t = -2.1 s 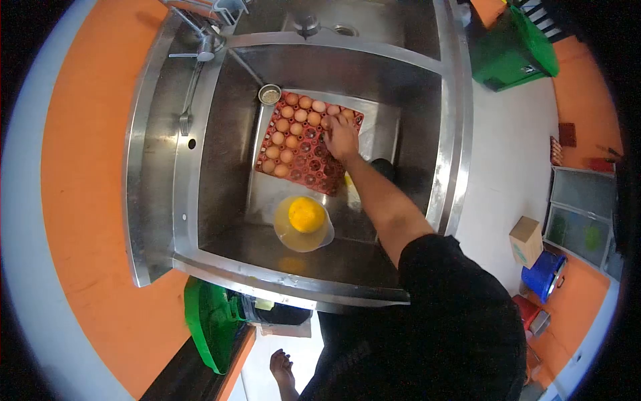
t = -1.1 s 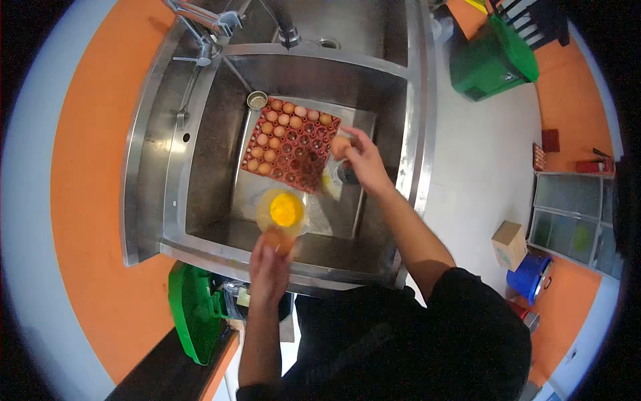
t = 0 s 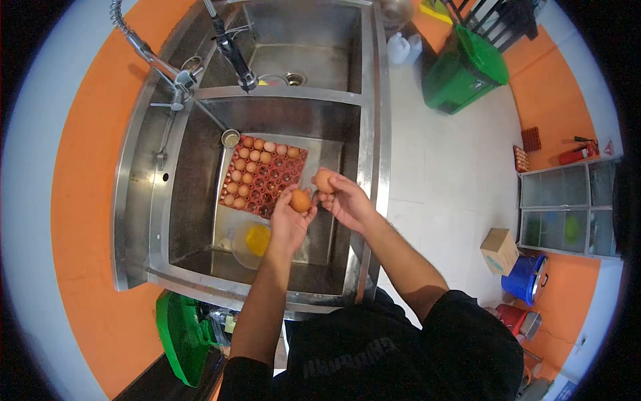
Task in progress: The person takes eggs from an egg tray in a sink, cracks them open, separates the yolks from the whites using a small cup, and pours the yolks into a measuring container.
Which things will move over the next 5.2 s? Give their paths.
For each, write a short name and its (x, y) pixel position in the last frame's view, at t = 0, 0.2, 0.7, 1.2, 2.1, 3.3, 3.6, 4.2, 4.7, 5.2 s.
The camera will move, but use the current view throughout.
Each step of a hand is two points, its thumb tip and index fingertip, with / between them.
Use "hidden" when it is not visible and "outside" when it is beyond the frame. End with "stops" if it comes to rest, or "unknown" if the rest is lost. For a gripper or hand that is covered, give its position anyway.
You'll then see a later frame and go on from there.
small dark cup: (321, 199) (321, 199) (321, 199) (320, 216) hidden (314, 236) stops
dark brown egg: (301, 200) (302, 205) hidden hidden hidden hidden hidden hidden hidden (283, 247)
brown egg: (324, 180) (324, 183) (331, 169) (334, 197) (308, 227) (306, 224) (310, 227) (312, 226) (316, 219) (295, 231)
left hand: (292, 191)/(296, 185) (302, 187)/(303, 186) (316, 217)/(313, 206) (320, 234)/(315, 225) (307, 231)/(305, 218) (306, 230)/(300, 215) (312, 234)/(307, 218) (308, 231)/(306, 221) (308, 233)/(306, 217) (299, 249)/(285, 228)
right hand: (330, 178)/(321, 168) (322, 191)/(318, 177) (333, 175)/(329, 159) (336, 202)/(332, 184) (311, 235)/(304, 217) (310, 232)/(307, 213) (315, 231)/(309, 216) (317, 231)/(309, 215) (322, 227)/(314, 210) (299, 234)/(291, 220)

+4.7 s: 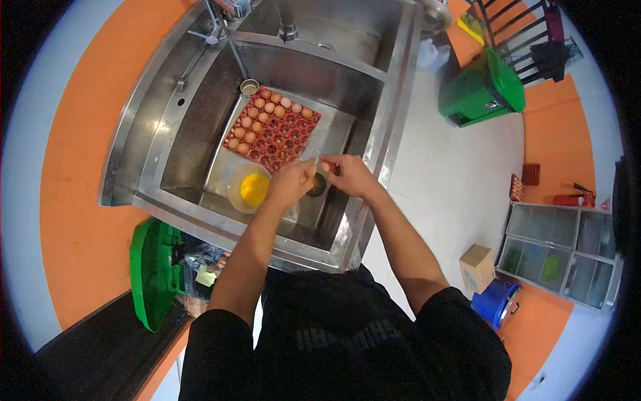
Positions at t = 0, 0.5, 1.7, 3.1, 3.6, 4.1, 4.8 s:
small dark cup: (316, 184) (316, 184) (308, 188) (239, 179) (306, 148) (317, 170) (313, 168)
dark brown egg: hidden (288, 181) hidden hidden (185, 278) (196, 218) (203, 203)
brown egg: (324, 165) (304, 168) hidden hidden hidden hidden hidden
left hand: (312, 179)/(313, 163) (303, 185)/(295, 162) (204, 321)/(204, 315) (196, 307)/(195, 299) (175, 282)/(176, 270) (189, 219)/(191, 206) (193, 204)/(200, 195)
right hand: (328, 174)/(323, 158) (305, 173)/(300, 160) (314, 185)/(320, 180) (254, 192)/(249, 174) (310, 155)/(311, 156) (317, 171)/(324, 173) (304, 113)/(309, 103)

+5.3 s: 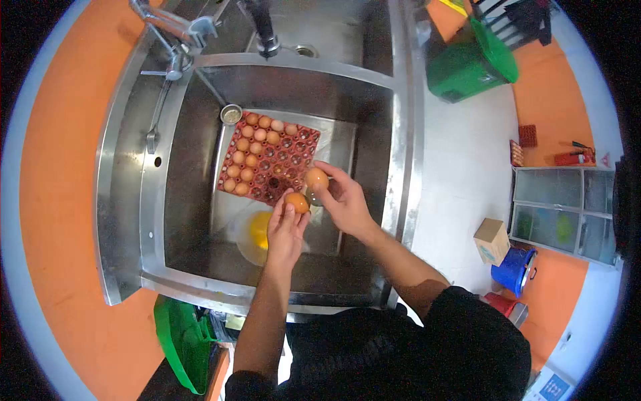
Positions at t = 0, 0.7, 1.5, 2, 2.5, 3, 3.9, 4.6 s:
small dark cup: (317, 195) (317, 195) (317, 195) (317, 195) (317, 195) (317, 195) (323, 191) (280, 203)
dark brown egg: (296, 204) (319, 207) (325, 194) (325, 197) (322, 198) hidden hidden hidden
brown egg: (317, 179) (344, 186) (336, 184) (336, 186) (340, 184) (233, 344) hidden hidden
left hand: (287, 205)/(290, 191) (320, 190)/(319, 182) (338, 194)/(332, 176) (332, 198)/(333, 177) (337, 199)/(329, 172) (195, 354)/(199, 344) (264, 379)/(268, 377) (265, 367)/(268, 365)
right hand: (316, 186)/(318, 162) (346, 192)/(340, 177) (346, 192)/(336, 174) (355, 193)/(338, 177) (343, 193)/(333, 174) (239, 350)/(221, 329) (317, 203)/(333, 179) (291, 217)/(286, 168)

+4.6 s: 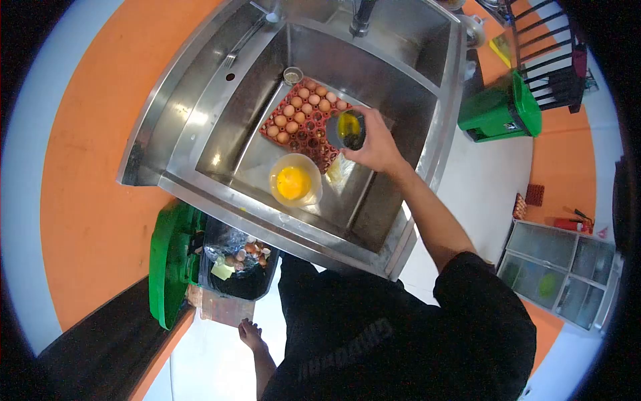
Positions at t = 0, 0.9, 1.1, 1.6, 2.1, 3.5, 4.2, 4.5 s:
small dark cup: (346, 130) (308, 187) (305, 184) (302, 175) (356, 170) (349, 179) stops
dark brown egg: hidden hidden hidden hidden hidden (235, 291) (290, 257) (344, 184)
brown egg: (283, 137) (283, 137) (283, 137) (283, 137) (283, 137) (286, 132) (335, 147) (363, 157)
left hand: (243, 320)/(246, 320) (249, 326)/(252, 326) (248, 325)/(251, 324) (244, 323)/(249, 323) (236, 314)/(238, 312) (235, 295)/(224, 282) (294, 263)/(279, 238) (336, 183)/(336, 172)
right hand: (345, 149)/(357, 109) (310, 200)/(293, 175) (307, 199)/(291, 174) (311, 183)/(310, 164) (350, 176)/(364, 164) (293, 132)/(291, 123) (356, 167)/(362, 167) (364, 162)/(368, 146)

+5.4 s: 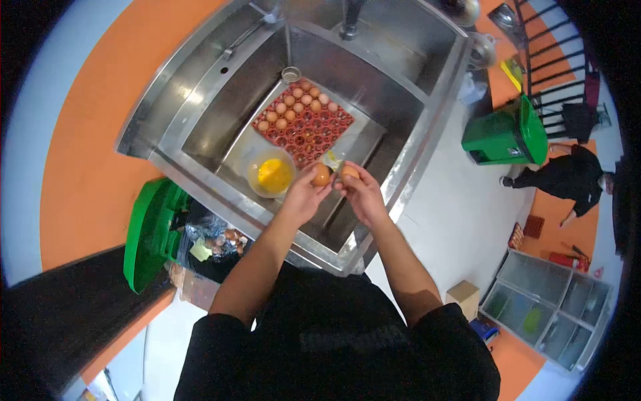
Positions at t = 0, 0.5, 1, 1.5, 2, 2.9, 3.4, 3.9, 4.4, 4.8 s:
brown egg: (350, 174) (345, 166) (337, 171) (343, 172) (335, 172) (332, 172) stops
left hand: (313, 168)/(319, 162) (316, 168)/(323, 164) (322, 166)/(324, 162) (332, 172)/(327, 160) (334, 178)/(332, 168) (333, 177)/(331, 165) stops
right hand: (348, 176)/(344, 164) (348, 166)/(345, 155) (341, 170)/(342, 156) (340, 180)/(339, 164) (337, 181)/(333, 164) (336, 179)/(331, 162) stops

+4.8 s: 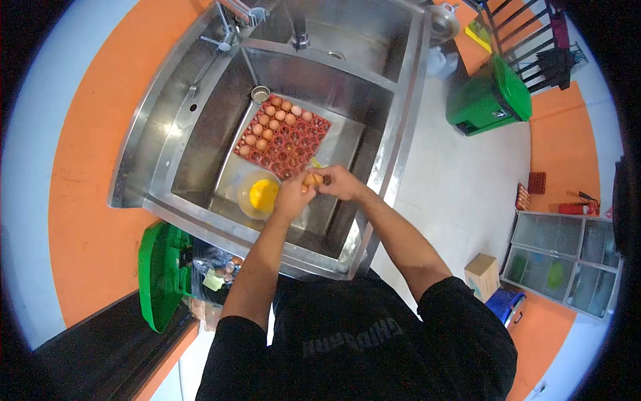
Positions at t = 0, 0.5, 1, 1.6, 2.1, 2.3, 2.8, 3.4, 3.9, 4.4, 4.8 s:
dark brown egg: (303, 188) hidden hidden hidden hidden hidden hidden (216, 328) (215, 241) (295, 190) (307, 190)
brown egg: (312, 179) (315, 181) (313, 179) (318, 173) (253, 207) hidden hidden hidden hidden hidden hidden
brown egg: (261, 144) (261, 144) (261, 144) (261, 144) (261, 144) (261, 144) (261, 144) (256, 140) (281, 151) (321, 177) (325, 175)
left hand: (312, 187)/(309, 173) (307, 191)/(305, 174) (302, 189)/(304, 170) (311, 185)/(312, 163) (200, 265)/(206, 264) (207, 312)/(218, 319) (218, 318)/(222, 316) (203, 325)/(212, 320) (205, 243)/(212, 228) (286, 189)/(292, 176) (299, 184)/(305, 173)
right hand: (320, 188)/(309, 171) (323, 189)/(308, 170) (326, 186)/(307, 171) (320, 180)/(315, 161) (257, 219)/(254, 195) (229, 256)/(219, 221) (300, 152)/(304, 146) (257, 146)/(255, 138) (285, 146)/(282, 139) (315, 187)/(321, 161) (325, 181)/(326, 162)

